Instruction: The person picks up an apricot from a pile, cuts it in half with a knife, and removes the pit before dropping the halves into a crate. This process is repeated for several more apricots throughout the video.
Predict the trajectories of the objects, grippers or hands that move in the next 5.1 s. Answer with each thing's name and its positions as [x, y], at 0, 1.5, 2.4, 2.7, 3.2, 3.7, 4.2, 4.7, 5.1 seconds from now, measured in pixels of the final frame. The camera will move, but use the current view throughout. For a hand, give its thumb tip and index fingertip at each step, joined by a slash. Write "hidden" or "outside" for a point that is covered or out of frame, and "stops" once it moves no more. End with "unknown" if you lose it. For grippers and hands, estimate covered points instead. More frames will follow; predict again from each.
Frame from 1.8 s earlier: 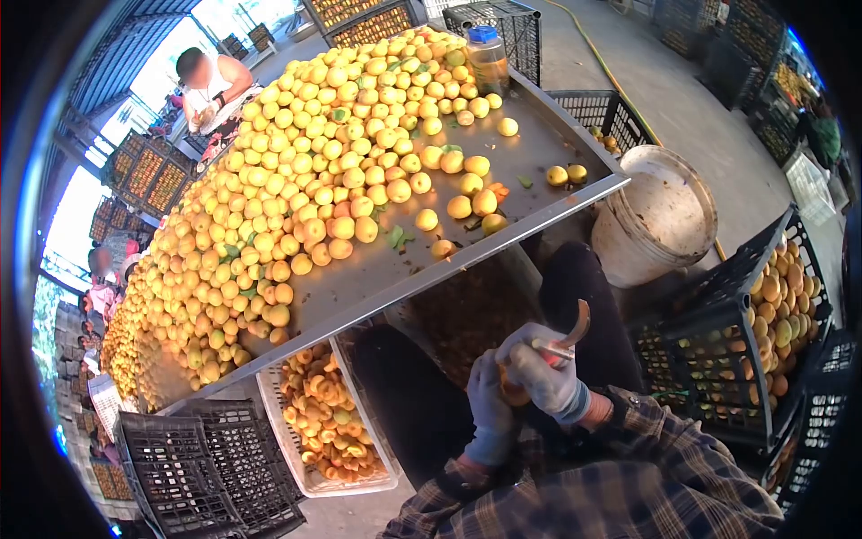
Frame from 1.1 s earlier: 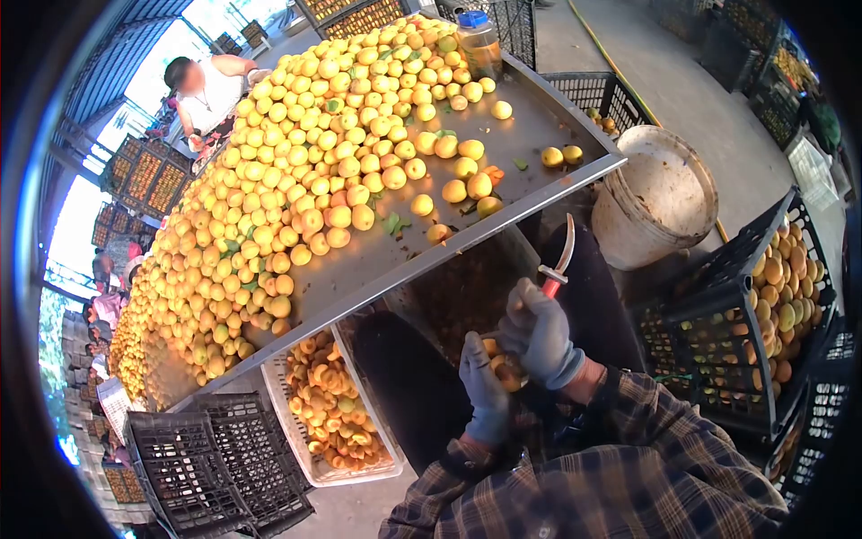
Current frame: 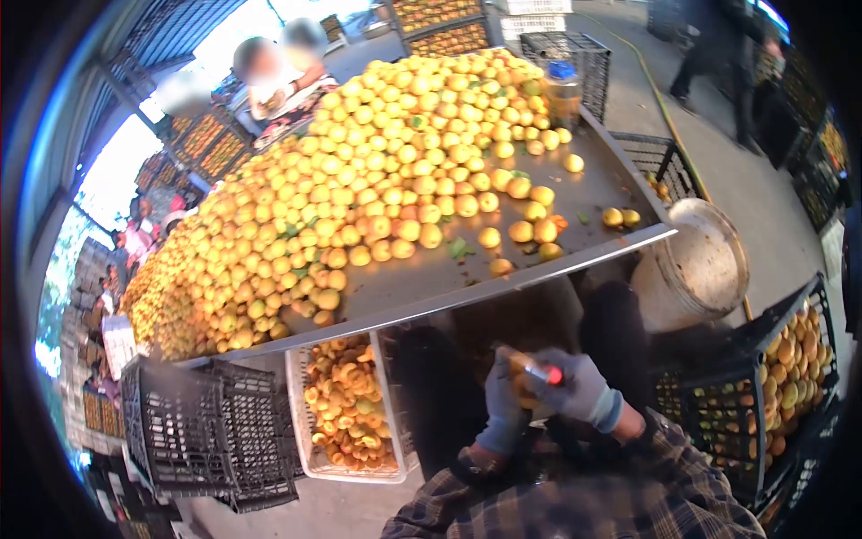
curved knife with red handle: [539, 372] [611, 208] [577, 334] [572, 346] [563, 353] [558, 348] [565, 339] [555, 368] [548, 366]
yellow apricot: [612, 217] hidden [531, 337] [545, 351] [541, 355] [531, 355] [516, 348] [520, 347] [528, 353]
left hand: [499, 353]/[521, 363] [378, 359]/[375, 346] [529, 334]/[539, 315] [545, 351]/[554, 329] [541, 358]/[545, 336] [542, 357]/[535, 335] [514, 348]/[520, 330] [512, 345]/[525, 327] [533, 346]/[542, 329]
right hand: [543, 376]/[544, 368] [614, 216]/[622, 213] [579, 347]/[561, 340] [581, 364]/[562, 371] [565, 371]/[564, 373] [558, 359]/[542, 367] [557, 359]/[560, 355] [555, 379]/[551, 385] [550, 377]/[545, 385]

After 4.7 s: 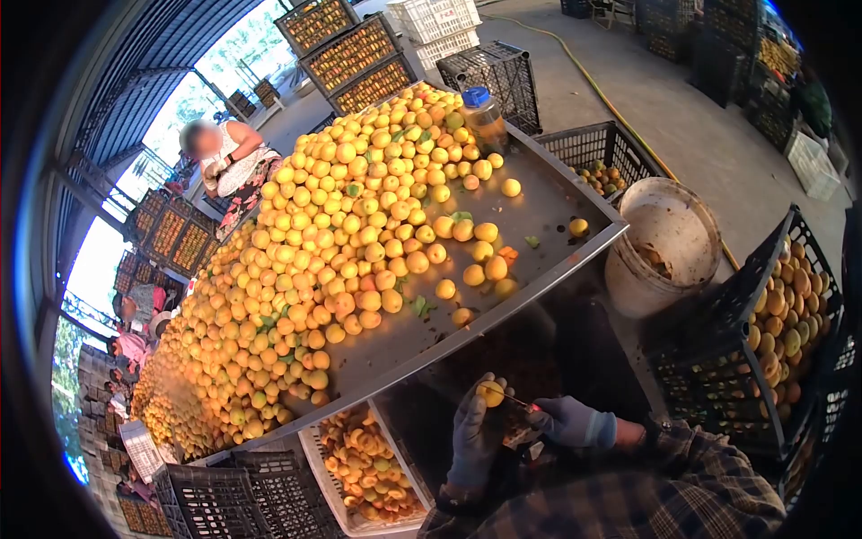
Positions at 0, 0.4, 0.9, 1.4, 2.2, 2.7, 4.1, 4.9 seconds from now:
curved knife with red handle: [527, 406] [522, 403] [517, 394] [517, 393] [519, 399] [513, 396] [503, 412] [563, 383]
yellow apricot: [490, 393] [499, 397] [500, 390] [502, 388] [505, 391] hidden [501, 402] [541, 445]
left hand: [477, 398]/[488, 377] [494, 397]/[503, 376] [484, 388]/[503, 375] [482, 383]/[506, 375] [493, 392]/[520, 385] [501, 396]/[522, 391] [479, 395]/[508, 384] [551, 432]/[545, 412]
right hand: [526, 418]/[529, 419] [524, 415]/[526, 419] [519, 407]/[522, 410] [518, 408]/[523, 414] [520, 410]/[527, 410] [523, 416]/[520, 383] [508, 422]/[497, 405] [531, 389]/[525, 399]

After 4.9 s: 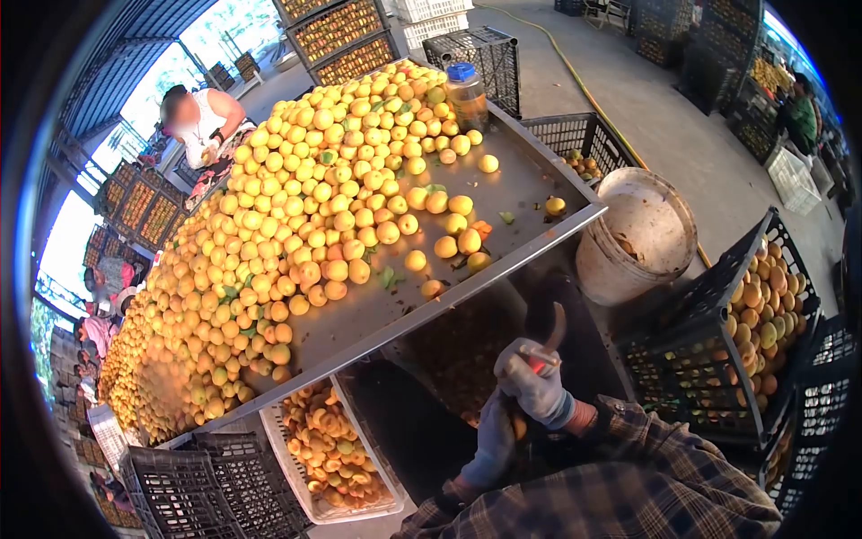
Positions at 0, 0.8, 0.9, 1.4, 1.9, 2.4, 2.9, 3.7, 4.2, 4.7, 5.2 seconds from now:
curved knife with red handle: [544, 353] [534, 380] [531, 382] [531, 319] [477, 391] [433, 242] [422, 281] [494, 343] [496, 352] stops
yellow apricot: [517, 423] [518, 429] [514, 427] [498, 422] [461, 394] hidden hidden hidden hidden hidden hidden
yellow apricot: [446, 247] [446, 247] [446, 247] [446, 247] [446, 247] [441, 249] [416, 294] [430, 352] [449, 352] [471, 358] [471, 361]
left hand: [529, 410]/[520, 389] [498, 393]/[515, 388] [493, 394]/[510, 387] [526, 421]/[511, 396] [485, 397]/[471, 371] [289, 431]/[289, 418] [346, 378]/[359, 360] [413, 360]/[423, 336] [436, 358]/[442, 330] [469, 365]/[469, 335] [473, 371]/[471, 345]
right hand: [510, 359]/[503, 371] [501, 379]/[497, 386] [499, 381]/[496, 387] [511, 331]/[507, 356] [484, 400]/[483, 384] [449, 255]/[454, 243] [417, 303]/[410, 290] [498, 363]/[499, 359] [507, 364]/[487, 372] [503, 373]/[502, 373] [499, 373]/[489, 371]

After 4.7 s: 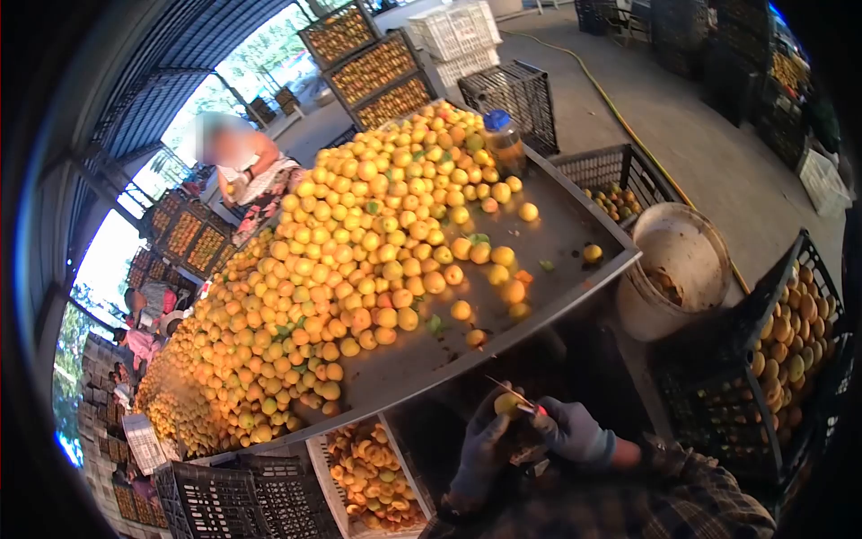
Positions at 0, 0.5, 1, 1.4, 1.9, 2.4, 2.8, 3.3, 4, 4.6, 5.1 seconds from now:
curved knife with red handle: [529, 404] [526, 405] [529, 409] [530, 414] [530, 411] [536, 419] [538, 418] [526, 426] [514, 410] [530, 435] [524, 426]
yellow apricot: [508, 406] [506, 411] [507, 418] [507, 420] [509, 423] [514, 425] [513, 430] [506, 434] [500, 421] stops
left hand: [504, 415]/[506, 387] [507, 421]/[507, 397] [508, 426]/[508, 401] [515, 429]/[505, 404] [510, 432]/[510, 408] [505, 435]/[517, 411] [514, 439]/[512, 414] [506, 440]/[504, 420] [495, 430]/[500, 415] [489, 434]/[504, 409] [498, 429]/[512, 408]
right hand: [533, 423]/[534, 421] [530, 422]/[522, 419] [536, 427]/[524, 420] [534, 429]/[528, 429] [541, 425]/[519, 436] [543, 435]/[526, 433] [543, 432]/[527, 439] [522, 441]/[526, 439] [521, 423]/[533, 413] [525, 450]/[525, 440] [528, 452]/[531, 435]

